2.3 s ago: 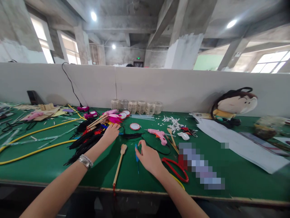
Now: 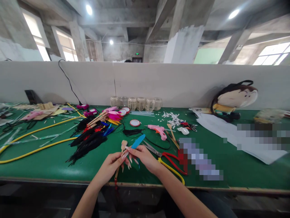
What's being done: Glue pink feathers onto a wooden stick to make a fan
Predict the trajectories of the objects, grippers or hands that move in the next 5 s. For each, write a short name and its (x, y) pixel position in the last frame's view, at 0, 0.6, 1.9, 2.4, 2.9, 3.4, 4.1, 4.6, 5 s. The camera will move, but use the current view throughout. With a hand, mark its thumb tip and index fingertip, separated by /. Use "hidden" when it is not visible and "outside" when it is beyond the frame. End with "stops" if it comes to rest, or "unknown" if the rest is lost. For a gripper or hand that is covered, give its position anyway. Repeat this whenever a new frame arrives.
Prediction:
wooden fan stick with red tassel: (119, 166) (119, 166) (119, 166) (118, 155) (111, 159) (113, 161) (117, 163) (118, 165) (117, 167)
blue feather: (138, 142) (138, 144) (120, 140) (123, 139) (103, 138) (101, 139) (109, 139) stops
left hand: (127, 156)/(128, 164) (122, 155)/(125, 163) (129, 156)/(121, 159) (121, 152)/(122, 156) (120, 151)/(112, 154) (119, 153)/(110, 156) (124, 158)/(116, 157) (125, 158)/(116, 159) (126, 160)/(116, 160)
right hand: (127, 148)/(127, 158) (131, 146)/(127, 157) (193, 142)/(198, 147) (193, 143)/(198, 146) (191, 142)/(198, 146) (192, 143)/(198, 146) (192, 143)/(198, 146) (194, 138)/(198, 146) (195, 146)/(199, 147)

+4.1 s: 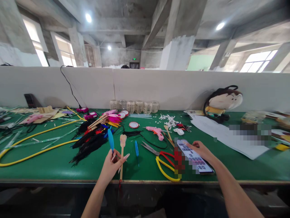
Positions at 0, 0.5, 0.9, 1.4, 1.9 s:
wooden fan stick with red tassel: (122, 156) (123, 157) (122, 159) (123, 163) (121, 165)
blue feather: (111, 140) (112, 140) (112, 141) (121, 143) (118, 142)
left hand: (125, 156)/(117, 157) (126, 156)/(117, 158) (126, 159)/(118, 159) (131, 162)/(123, 162) (130, 161)/(121, 161)
right hand: (186, 143)/(192, 145) (188, 138)/(192, 145) (189, 145)/(193, 146) (199, 161)/(197, 152) (200, 161)/(197, 152)

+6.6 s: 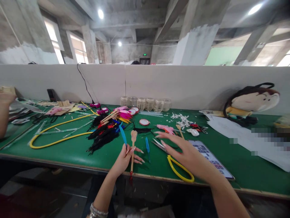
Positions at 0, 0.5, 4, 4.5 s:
wooden fan stick with red tassel: (133, 151) (133, 150) (127, 152) (130, 144)
blue feather: (123, 136) (124, 135) (119, 142) (119, 142)
pink hot glue gun: (168, 129) (167, 129) (145, 131) (149, 126)
left hand: (135, 147)/(133, 150) (136, 149)/(130, 152) (144, 167)/(146, 162) (129, 146)/(130, 151)

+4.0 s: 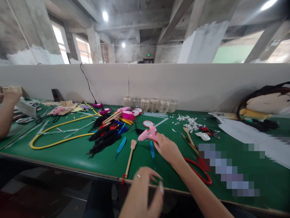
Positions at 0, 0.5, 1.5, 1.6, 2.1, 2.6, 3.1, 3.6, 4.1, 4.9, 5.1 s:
wooden fan stick with red tassel: (130, 157) (133, 148) (138, 149) (138, 149) (138, 149) (138, 149) (138, 149) (137, 148) (137, 148) (137, 149) (134, 148)
pink hot glue gun: (150, 134) (154, 129) (164, 126) (165, 126) (164, 126) (164, 126) (164, 127) (164, 127) (165, 127) (165, 127) (169, 123)
left hand: (149, 178)/(151, 170) (132, 151)/(133, 156) (142, 153)/(142, 153) (142, 153)/(142, 153) (141, 153)/(141, 152) (141, 153)/(141, 152) (141, 153)/(141, 152) (140, 152)/(140, 152) (140, 152)/(140, 152) (139, 153)/(139, 152) (136, 152)/(136, 151)
right hand: (155, 141)/(155, 134) (160, 136)/(162, 130) (167, 133)/(172, 128) (168, 133)/(173, 128) (168, 133)/(173, 128) (168, 133)/(172, 128) (169, 134)/(171, 129) (170, 134)/(172, 129) (171, 133)/(174, 129) (168, 133)/(172, 129) (169, 131)/(176, 125)

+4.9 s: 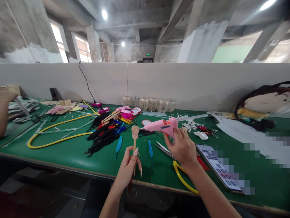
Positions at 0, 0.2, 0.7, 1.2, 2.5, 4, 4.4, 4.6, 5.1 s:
wooden fan stick with red tassel: (135, 148) (132, 147) (131, 148) (131, 149) (113, 147) (112, 146) (112, 146) (112, 146) (130, 145)
blue feather: (119, 145) (119, 145) (119, 145) (119, 145) (123, 143) (126, 145) (126, 145) (126, 145) (146, 148)
pink hot glue gun: (163, 126) (167, 122) (176, 130) (171, 132) stops
left hand: (137, 151)/(137, 151) (134, 151)/(134, 150) (134, 150)/(134, 152) (134, 151)/(137, 161) (118, 150)/(114, 155) (117, 150)/(114, 155) (117, 149)/(114, 155) (118, 149)/(114, 155) (137, 148)/(133, 154)
right hand: (166, 132)/(170, 128) (167, 130)/(174, 124) (172, 132)/(175, 136) (172, 137)/(176, 134) unknown

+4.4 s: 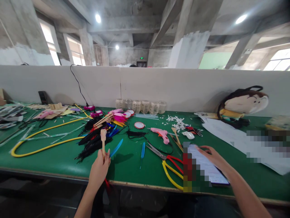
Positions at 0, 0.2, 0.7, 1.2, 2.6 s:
wooden fan stick with red tassel: (104, 150) (104, 149) (121, 147) (130, 151) (133, 156)
blue feather: (117, 148) (117, 148) (135, 149) (148, 152) (156, 158)
left hand: (109, 152)/(106, 158) (110, 152)/(106, 158) (128, 150)/(124, 156) (141, 155)/(134, 160) (143, 165)/(135, 168)

